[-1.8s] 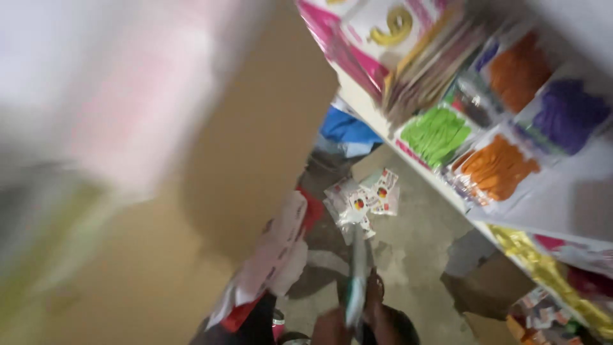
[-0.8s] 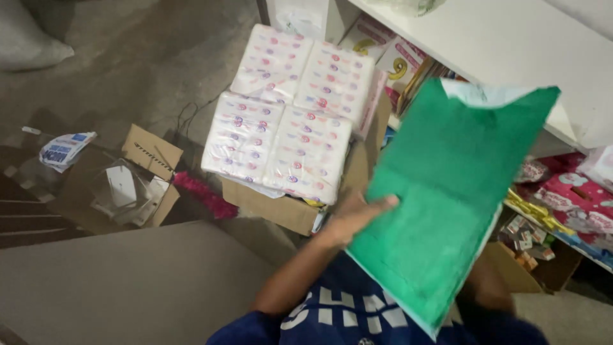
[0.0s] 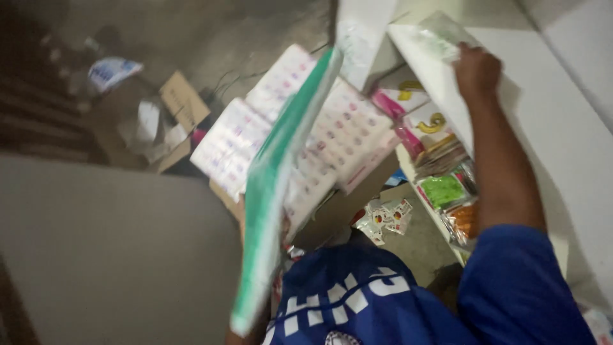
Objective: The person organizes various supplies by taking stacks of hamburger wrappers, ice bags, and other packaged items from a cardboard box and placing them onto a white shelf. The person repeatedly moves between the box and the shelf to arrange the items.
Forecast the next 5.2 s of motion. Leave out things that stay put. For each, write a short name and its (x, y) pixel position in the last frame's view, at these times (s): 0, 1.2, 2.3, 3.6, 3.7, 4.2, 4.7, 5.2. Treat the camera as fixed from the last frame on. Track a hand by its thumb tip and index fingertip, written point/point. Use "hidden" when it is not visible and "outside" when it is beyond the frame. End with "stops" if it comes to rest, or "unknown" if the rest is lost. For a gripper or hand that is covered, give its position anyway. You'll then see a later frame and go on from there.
green and white Calypso bag pack: (276, 182) (310, 208) (449, 27) (438, 59) stops
small clear plastic pack with green print: (436, 38) (267, 169) (267, 169) (291, 214) (344, 213) (427, 152) (434, 139) (434, 139)
white patterned ice bag pack: (235, 149) (235, 149) (235, 149) (239, 179) (246, 186) (247, 189) (244, 189) (274, 175)
left hand: (244, 197)/(268, 191) (275, 199)/(320, 204) (397, 45)/(369, 52) (244, 207)/(203, 195) (242, 209)/(202, 199) (242, 220)/(219, 217) (243, 216)/(228, 218) (262, 206)/(235, 183)
right hand: (456, 64)/(463, 47) (368, 220)/(350, 190) (470, 36)/(500, 29) (332, 213)/(306, 211) (380, 212)/(369, 199) (432, 159)/(420, 154) (306, 181)/(301, 166) (335, 195)/(336, 162)

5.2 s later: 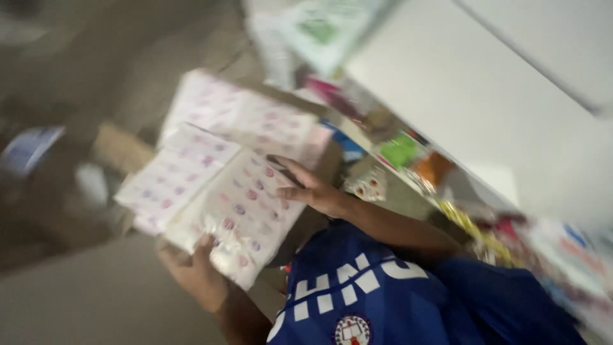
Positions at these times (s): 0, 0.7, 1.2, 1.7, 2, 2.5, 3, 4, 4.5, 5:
white patterned ice bag pack: (211, 201) (488, 132) (526, 119) (529, 113) (530, 112) (511, 135) (511, 135) (511, 135) (511, 135) hidden
white patterned ice bag pack: (244, 117) (244, 117) (244, 117) (244, 117) (244, 117) (244, 117) (233, 140) (316, 127) (523, 122) (542, 106)
left hand: (212, 237)/(172, 227) (463, 133)/(461, 100) (489, 133)/(484, 105) (477, 171)/(496, 112) (477, 165)/(497, 112) (467, 171)/(475, 136) (253, 197)/(234, 179) (317, 185)/(292, 151) (472, 146)/(479, 105) (501, 130)/(504, 97)
right hand: (281, 193)/(269, 162) (498, 173)/(511, 157) (491, 181)/(521, 158) (499, 175)/(525, 161) (500, 175)/(523, 161) (461, 170)/(483, 150) (279, 122)/(283, 101) (366, 166)/(369, 138) (523, 169)/(539, 151) (504, 166)/(552, 148)

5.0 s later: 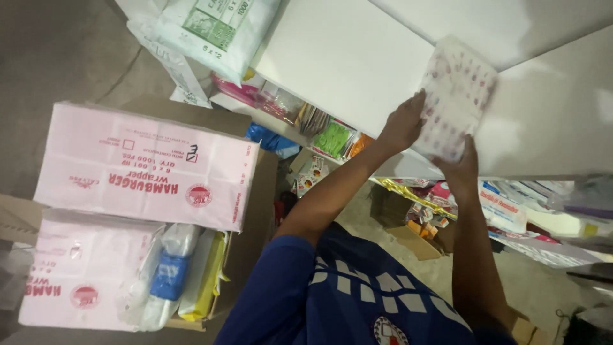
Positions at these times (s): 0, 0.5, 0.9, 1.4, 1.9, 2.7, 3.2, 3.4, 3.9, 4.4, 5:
white patterned ice bag pack: (455, 99) (451, 106) (368, 89) (291, 55) (282, 52) (271, 67) (267, 84) (267, 84) (267, 84) (267, 84) (271, 11)
pink hamburger wrapper pack: (148, 165) (148, 165) (148, 165) (148, 165) (148, 165) (148, 165) (156, 152) (148, 156) (172, 160) (194, 141) (135, 147)
left hand: (423, 121)/(422, 89) (440, 125)/(419, 122) (353, 102)/(331, 96) (270, 88)/(238, 65) (258, 109)/(234, 76) (246, 228)/(223, 192) (52, 179)/(32, 172) (51, 161)/(55, 164) (65, 184)/(63, 157) (116, 208)/(135, 178) (84, 220)/(96, 179)
right hand: (430, 158)/(468, 134) (425, 167)/(463, 135) (355, 155)/(391, 119) (297, 121)/(328, 85) (298, 118)/(322, 76) (291, 111)/(305, 83) (221, 186)/(238, 159) (211, 190)/(223, 170) (258, 184)/(271, 162) (304, 92)/(286, 78) (222, 27)/(233, 29)

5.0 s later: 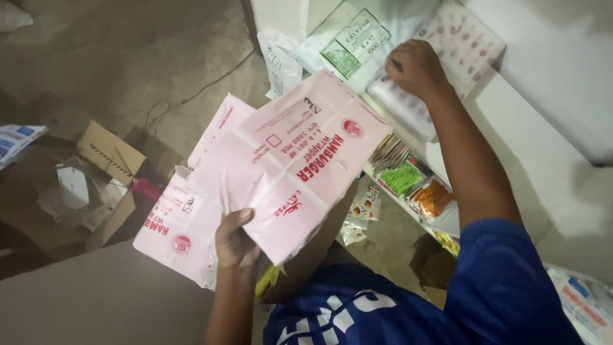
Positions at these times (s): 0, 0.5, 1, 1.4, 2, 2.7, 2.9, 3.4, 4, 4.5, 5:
white patterned ice bag pack: (445, 62) (459, 81) (515, 123) (522, 126) (519, 130) (493, 116) (490, 118) (466, 179) stops
pink hamburger wrapper pack: (302, 163) (320, 172) (382, 131) (426, 94) (430, 81) (415, 95) stops
pink hamburger wrapper pack: (218, 134) (218, 134) (218, 134) (218, 134) (218, 134) (218, 134) (218, 134) (218, 134) (256, 170) (247, 160) (315, 263)
left hand: (249, 214)/(254, 175) (271, 214)/(273, 170) (352, 161)/(348, 123) (389, 130)/(385, 121) (392, 117)/(387, 121) (380, 142)/(361, 130) (370, 168)/(361, 148) (187, 200)/(179, 190) (229, 127)/(229, 126) (214, 147)/(234, 121) (224, 249)/(259, 203)
right hand: (387, 63)/(396, 66) (400, 89)/(401, 88) (457, 117)/(453, 112) (472, 117)/(482, 95) (449, 91)/(486, 72) (516, 127)/(539, 112) (516, 128)/(543, 115) (365, 198)/(378, 178) (308, 193)/(319, 176) (305, 208)/(325, 184) (406, 234)/(393, 203)

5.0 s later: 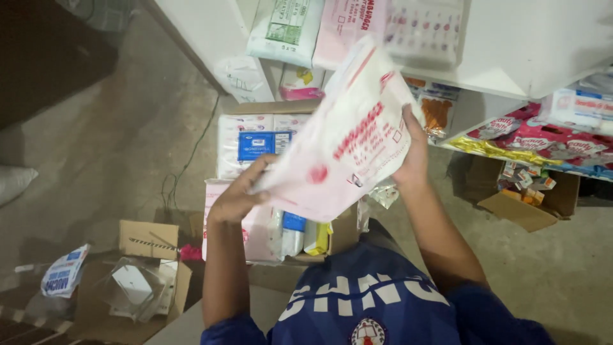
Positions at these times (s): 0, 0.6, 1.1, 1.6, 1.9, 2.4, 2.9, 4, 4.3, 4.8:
pink hamburger wrapper pack: (340, 139) (408, 159) (400, 129) outside outside outside (332, 36) stops
folded pink hamburger wrapper pack: (254, 230) (254, 230) (254, 230) (254, 230) (254, 230) (254, 230) (254, 230) (217, 202) (220, 148) outside
left hand: (274, 198)/(281, 153) (377, 166)/(356, 126) (364, 140)/(360, 126) outside outside outside (259, 121)/(257, 101) (234, 226)/(213, 217) (221, 183)/(200, 165) (331, 41)/outside
right hand: (407, 109)/(384, 97) (478, 131)/(469, 130) (463, 95)/(445, 93) (368, 18)/outside (348, 64)/(362, 4) (349, 40)/outside (353, 56)/(366, 16) (255, 184)/(255, 156) (270, 150)/(271, 118) (364, 26)/(365, 17)

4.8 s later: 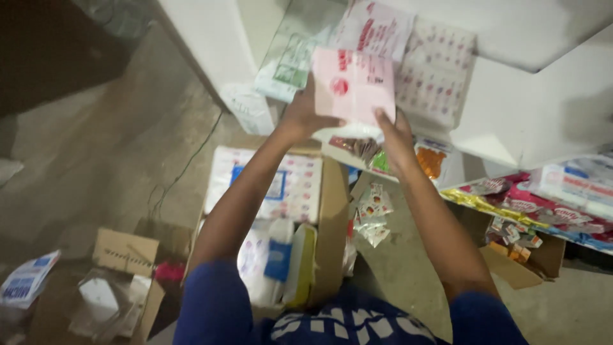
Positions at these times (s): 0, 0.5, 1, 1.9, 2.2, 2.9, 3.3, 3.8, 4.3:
folded pink hamburger wrapper pack: (352, 88) (361, 28) (360, 14) (351, 97) (351, 97) hidden hidden hidden hidden
small white patterned ice bag pack: (254, 261) (254, 261) (254, 261) (254, 261) (238, 278) (228, 273) (232, 266) (233, 277) (180, 289)
rolled plastic bag bundle with blue label: (278, 261) (278, 261) (278, 261) (278, 261) (280, 286) (279, 288) (277, 287) (279, 278) (272, 285)
left hand: (343, 121)/(325, 68) (341, 72)/(336, 35) (344, 53)/(341, 20) (223, 261)/(208, 242) (237, 276)/(214, 260) (275, 301)/(272, 282) (260, 290)/(255, 271) (215, 275)/(206, 265) (158, 302)/(152, 284)
right hand: (377, 110)/(379, 98) (366, 76)/(389, 44) (366, 62)/(391, 33) (295, 211)/(292, 191) (272, 265)/(275, 239) (270, 271)/(280, 242) (273, 267)/(277, 243) (273, 263)/(280, 236) (268, 251)/(275, 220)

